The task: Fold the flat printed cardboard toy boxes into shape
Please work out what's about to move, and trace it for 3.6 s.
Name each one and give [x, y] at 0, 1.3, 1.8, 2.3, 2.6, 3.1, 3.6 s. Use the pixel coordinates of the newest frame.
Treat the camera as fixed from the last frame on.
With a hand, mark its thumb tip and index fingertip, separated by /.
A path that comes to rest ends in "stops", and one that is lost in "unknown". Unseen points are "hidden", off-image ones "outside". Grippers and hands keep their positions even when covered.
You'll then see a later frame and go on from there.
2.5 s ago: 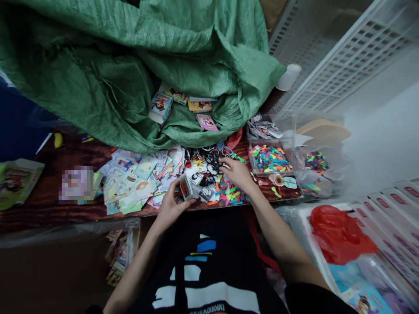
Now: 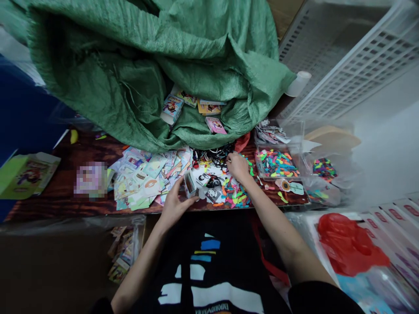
light blue cartoon toy box: hidden [187, 189] [185, 187] [181, 191] [183, 190] [193, 188] [198, 201]
right hand: [229, 162]/[225, 162] [189, 176]/[183, 177] [197, 181]/[189, 178] [191, 192]/[185, 193] [189, 195]/[187, 196] [206, 181]/[204, 171] [207, 187]/[207, 188]

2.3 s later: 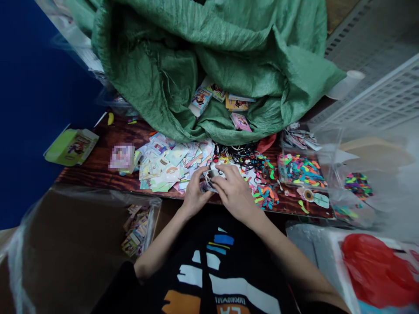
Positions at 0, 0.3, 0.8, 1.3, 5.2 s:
light blue cartoon toy box: [209, 180] [210, 179] [221, 178] [226, 192] [116, 145]
left hand: [211, 187]/[208, 169] [210, 187]/[207, 170] [217, 187]/[209, 169] [219, 195]/[219, 178] unknown
right hand: [216, 183]/[209, 183] [213, 185]/[210, 187] [231, 175]/[230, 165] [233, 180]/[231, 182] outside

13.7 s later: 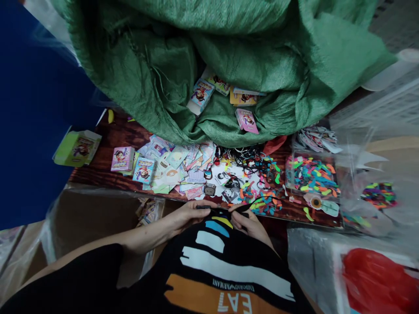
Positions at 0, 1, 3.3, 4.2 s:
left hand: [212, 212]/[215, 208] [178, 183]/[174, 186] [224, 230]/[223, 230] [180, 244]/[183, 239]
right hand: [233, 211]/[227, 212] [236, 210]/[234, 208] [261, 249]/[250, 243] [203, 224]/[200, 224]

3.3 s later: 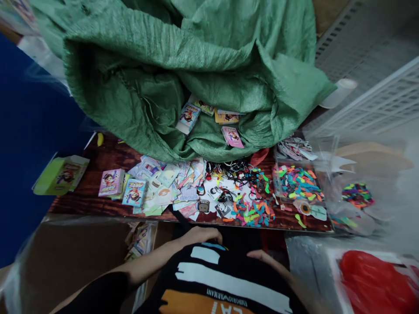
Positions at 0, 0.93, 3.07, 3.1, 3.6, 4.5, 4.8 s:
pink cartoon toy box: [232, 137] [232, 137] [232, 137] [232, 137] [232, 137] [242, 127] [204, 204]
left hand: [219, 249]/[218, 249] [174, 272]/[177, 265] [161, 186]/[163, 184] [160, 185]/[162, 183] [171, 177]/[172, 171] [197, 211]/[202, 205] [201, 217]/[197, 197]
right hand: [258, 266]/[247, 260] [198, 245]/[194, 245] [251, 272]/[241, 258] [251, 272]/[241, 258] [201, 168]/[195, 171] [247, 132]/[245, 122] [201, 199]/[198, 193]

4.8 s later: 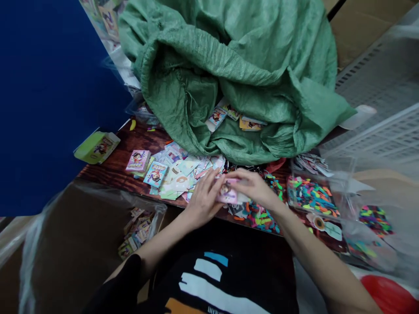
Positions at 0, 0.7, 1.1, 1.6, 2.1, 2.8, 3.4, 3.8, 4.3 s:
pink cartoon toy box: [227, 191] [184, 172] [186, 167] [184, 166] [186, 173] [205, 182] [218, 186] [222, 175] [227, 177]
small bunch of printed paper cards: hidden [231, 188] [237, 177] [199, 170] [209, 165] [253, 170] [244, 178] [248, 170] [247, 173]
left hand: [223, 201]/[226, 178] [192, 174]/[186, 170] [194, 170]/[189, 167] [189, 170]/[191, 165] [192, 180]/[186, 171] [214, 193]/[205, 178] [228, 197]/[225, 183] [235, 189]/[229, 178] [239, 192]/[233, 181]
right hand: [229, 181]/[224, 178] [232, 193]/[229, 183] [240, 176]/[242, 182] [202, 168]/[202, 170] [214, 162]/[217, 166] [263, 171]/[267, 173] [247, 178]/[247, 177] [258, 166]/[251, 170] [251, 172]/[252, 173]

